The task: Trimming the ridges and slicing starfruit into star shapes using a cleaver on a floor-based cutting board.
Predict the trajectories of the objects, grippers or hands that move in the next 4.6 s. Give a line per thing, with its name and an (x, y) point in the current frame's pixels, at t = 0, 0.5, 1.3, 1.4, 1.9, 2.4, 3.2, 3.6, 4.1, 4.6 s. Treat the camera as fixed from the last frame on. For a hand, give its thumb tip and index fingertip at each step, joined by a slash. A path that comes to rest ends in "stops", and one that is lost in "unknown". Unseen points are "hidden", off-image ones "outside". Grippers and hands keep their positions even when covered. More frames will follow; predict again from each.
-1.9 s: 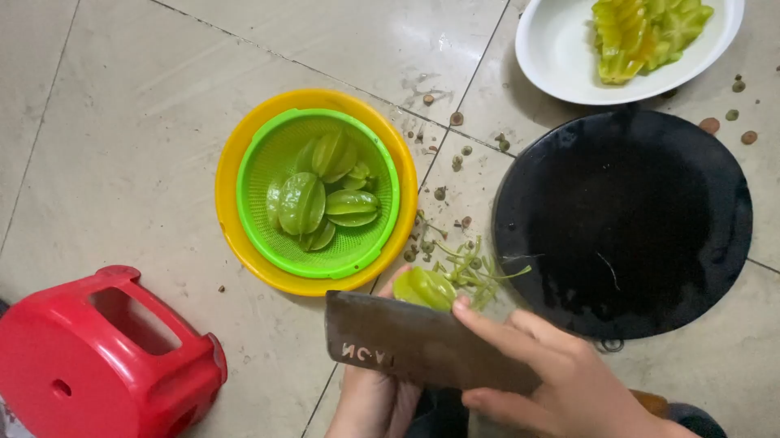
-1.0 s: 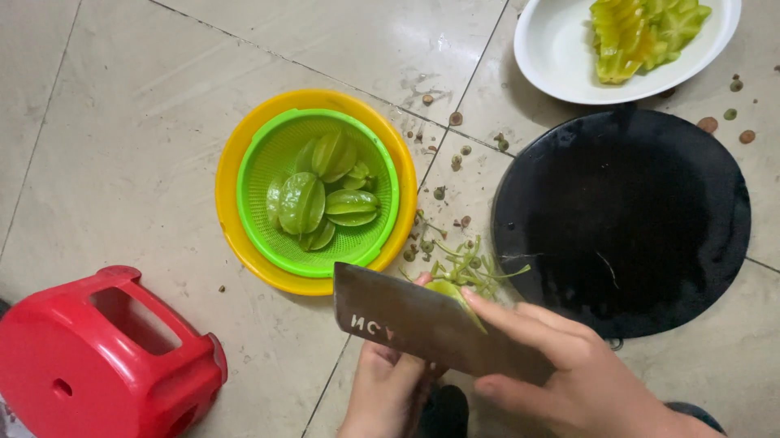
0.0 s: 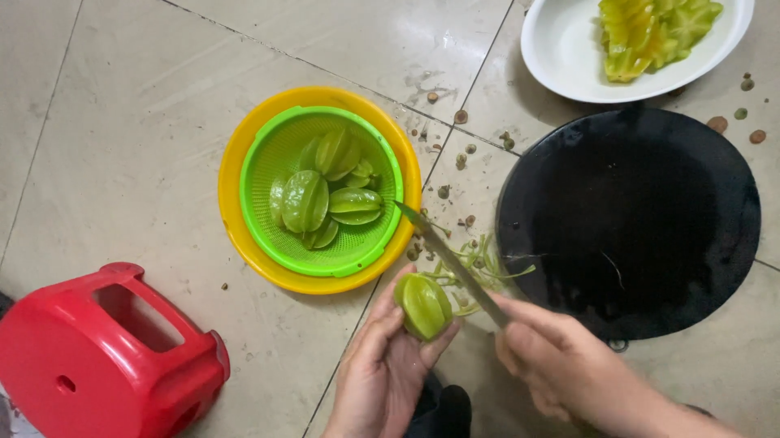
steel cleaver: (453, 264) (439, 334) (462, 286) (460, 288) (724, 245) (669, 254) (644, 213) (653, 237) (645, 228) (641, 237)
green starfruit: (424, 305) (430, 293) (398, 315) (398, 309) (569, 239) (626, 184) (620, 181) (629, 178) (629, 178) (635, 173)
left hand: (398, 313)/(416, 267) (407, 323)/(421, 280) (372, 316)/(391, 285) (371, 313)/(389, 282) (564, 255)/(558, 213) (623, 207)/(610, 180) (615, 208)/(619, 188) (612, 205)/(610, 192) (612, 205)/(606, 186) (609, 200)/(601, 183)
right hand: (508, 333)/(473, 298) (484, 400)/(456, 307) (507, 313)/(506, 379) (507, 321)/(487, 325) (725, 350)/(730, 295) (727, 361)/(717, 303) (683, 299)/(675, 250) (705, 341)/(694, 289) (685, 320)/(676, 269) (695, 337)/(680, 281)

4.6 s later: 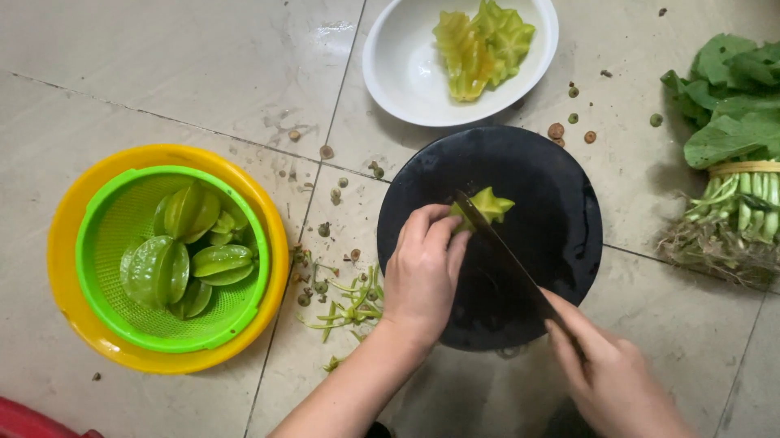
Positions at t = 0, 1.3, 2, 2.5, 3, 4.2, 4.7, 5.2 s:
steel cleaver: (503, 255) (503, 258) (481, 246) (551, 273) (540, 233) (507, 223) (430, 242) (387, 245)
green starfruit: (480, 208) (480, 221) (478, 218) (488, 225) (500, 178) (465, 34) stops
yellow-green starfruit: (191, 212) (191, 212) (191, 212) (191, 212) (191, 212) (191, 212) (227, 251) (275, 303)
left hand: (464, 236)/(456, 220) (455, 240)/(444, 217) (457, 242)/(447, 220) (471, 257)/(474, 187) (510, 194)/(505, 152) (157, 247)/(158, 218) (236, 219)/(204, 197) (237, 319)/(254, 274)
right hand: (555, 340)/(538, 290) (553, 350)/(538, 298) (524, 317)/(512, 277) (582, 344)/(565, 339) (562, 293)/(549, 288) (525, 303)/(517, 280) (464, 334)/(450, 288) (428, 349)/(409, 319)

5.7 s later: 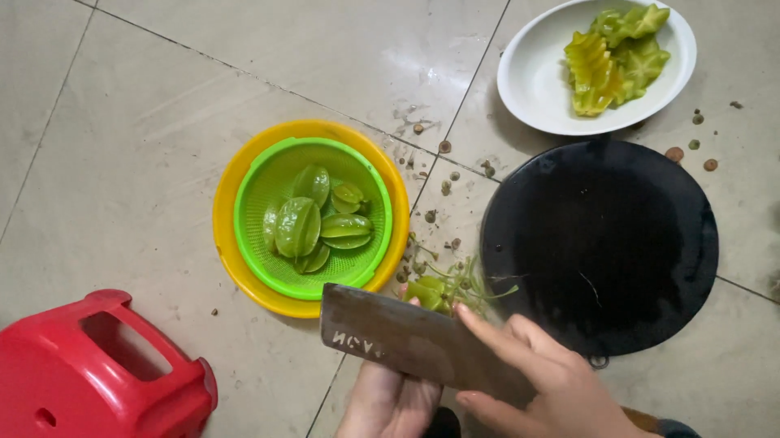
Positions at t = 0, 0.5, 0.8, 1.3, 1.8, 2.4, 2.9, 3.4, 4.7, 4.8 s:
steel cleaver: (424, 343) (414, 340) (426, 302) (418, 351) (425, 342) (427, 339) (414, 290) (408, 370) (424, 335) (423, 317)
yellow-green starfruit: (428, 296) (432, 305) (438, 331) (415, 311) (431, 313) (438, 353) (456, 380) (399, 321) (445, 380) (456, 376)
left hand: (404, 317)/(411, 290) (418, 336)/(427, 319) (431, 335)/(435, 303) (389, 325)/(397, 294) (416, 349)/(409, 302) (419, 359)/(431, 329) (433, 380)/(441, 345) (374, 329)/(378, 299) (456, 408)/(454, 358) (451, 396)/(451, 344)
right hand: (467, 402)/(461, 312) (452, 396)/(456, 304) (472, 360)/(456, 302) (459, 407)/(442, 327) (469, 403)/(452, 323) (485, 401)/(452, 316) (479, 348)/(452, 313) (461, 431)/(437, 338) (472, 398)/(445, 317) (478, 382)/(447, 310)

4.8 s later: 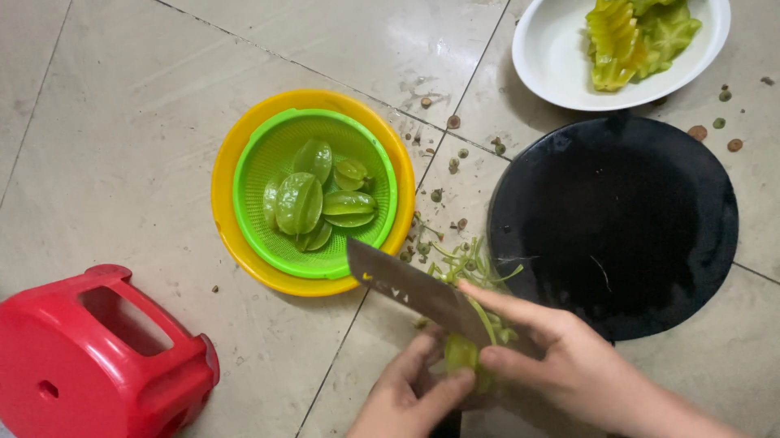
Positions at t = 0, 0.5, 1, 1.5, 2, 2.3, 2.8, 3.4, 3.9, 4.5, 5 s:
steel cleaver: (433, 298) (430, 338) (431, 327) (435, 319) (439, 312) (438, 308) (425, 331) (443, 284) (415, 368) (419, 352) (432, 324)
yellow-green starfruit: (466, 359) (423, 290) (432, 292) (439, 295) (453, 334) (450, 350) (436, 366) (423, 352) (416, 312) (421, 302) (444, 303)
left hand: (460, 378)/(461, 326) (390, 313)/(415, 303) (407, 317)/(429, 306) (413, 321)/(429, 310) (424, 325)/(453, 308) (425, 337)/(457, 295) (410, 326)/(461, 302) (405, 342)/(446, 299) (393, 285)/(438, 277) (405, 326)/(429, 308) (426, 335)/(436, 292)
right hand: (488, 366)/(457, 291) (486, 414)/(459, 317) (483, 403)/(463, 304) (487, 396)/(463, 304) (496, 390)/(463, 296) (509, 391)/(457, 295) (508, 402)/(454, 322) (504, 345)/(460, 316) (468, 427)/(446, 318) (460, 416)/(452, 313) (483, 397)/(459, 303)

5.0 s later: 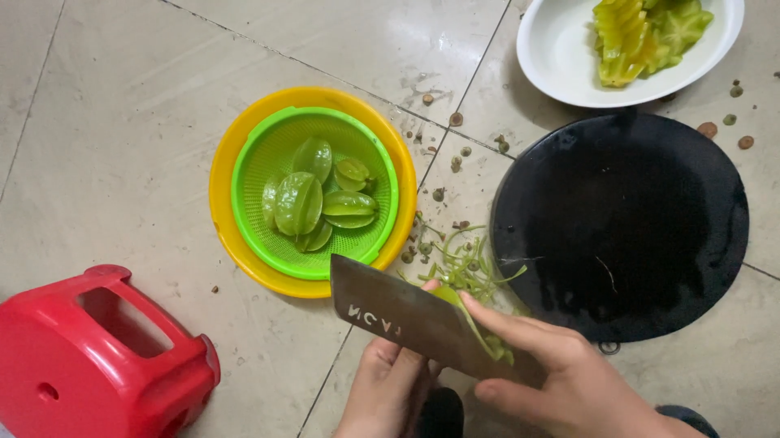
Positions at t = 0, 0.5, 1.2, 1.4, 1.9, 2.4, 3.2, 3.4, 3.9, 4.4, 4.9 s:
steel cleaver: (433, 325) (427, 313) (441, 292) (421, 356) (420, 356) (431, 326) (428, 389) (430, 399) (437, 388) (546, 305) (667, 251)
yellow-green starfruit: (445, 303) (448, 347) (413, 325) (405, 307) (417, 308) (456, 371) hidden hidden hidden (528, 337) (603, 197)
left hand: (427, 336)/(437, 291) (434, 346)/(445, 293) (386, 323)/(416, 285) (383, 316)/(422, 304) (412, 325)/(443, 297) (450, 367)/(451, 306) (439, 383)/(437, 383) (437, 397)/(435, 393) (424, 374)/(432, 360) (549, 290)/(549, 305) (603, 227)/(602, 164)
right hand: (485, 398)/(460, 303) (508, 389)/(452, 300) (488, 379)/(477, 286) (471, 414)/(446, 328) (466, 417)/(448, 329) (490, 392)/(455, 310) (454, 384)/(456, 297) (455, 334)/(455, 280) (519, 338)/(498, 300) (613, 397)/(617, 312) (712, 361)/(711, 307)

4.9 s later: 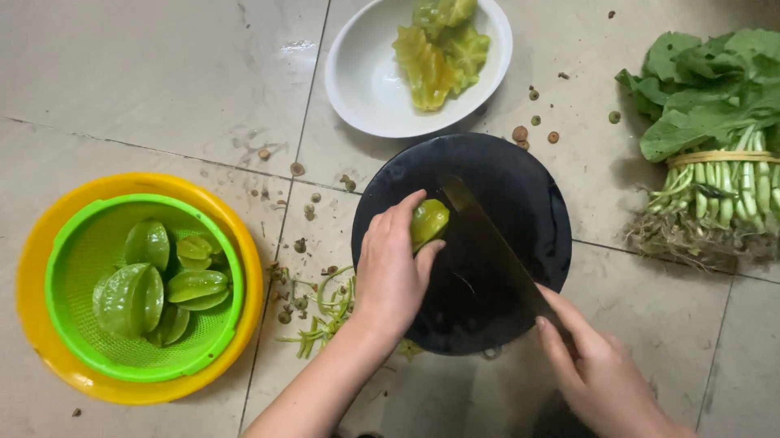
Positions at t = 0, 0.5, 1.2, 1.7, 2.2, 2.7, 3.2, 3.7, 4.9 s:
steel cleaver: (497, 251) (493, 260) (487, 243) (461, 239) (472, 248) (483, 256) (461, 243) (470, 258) (501, 260)
yellow-green starfruit: (428, 223) (423, 219) (422, 217) (425, 216) (426, 214) (430, 216) (427, 214) (431, 210) (455, 209)
left hand: (436, 248)/(418, 195) (424, 242)/(416, 224) (424, 241)/(418, 233) (421, 244)/(417, 237) (419, 246)/(416, 236) (420, 247)/(413, 244) (416, 250)/(415, 241) (416, 248)/(415, 241) (450, 244)/(463, 170)
right hand: (545, 337)/(537, 290) (547, 344)/(534, 300) (532, 321)/(518, 281) (505, 307)/(491, 274) (523, 326)/(506, 287) (539, 341)/(523, 298) (506, 319)/(496, 284) (522, 340)/(507, 298) (529, 328)/(528, 304)

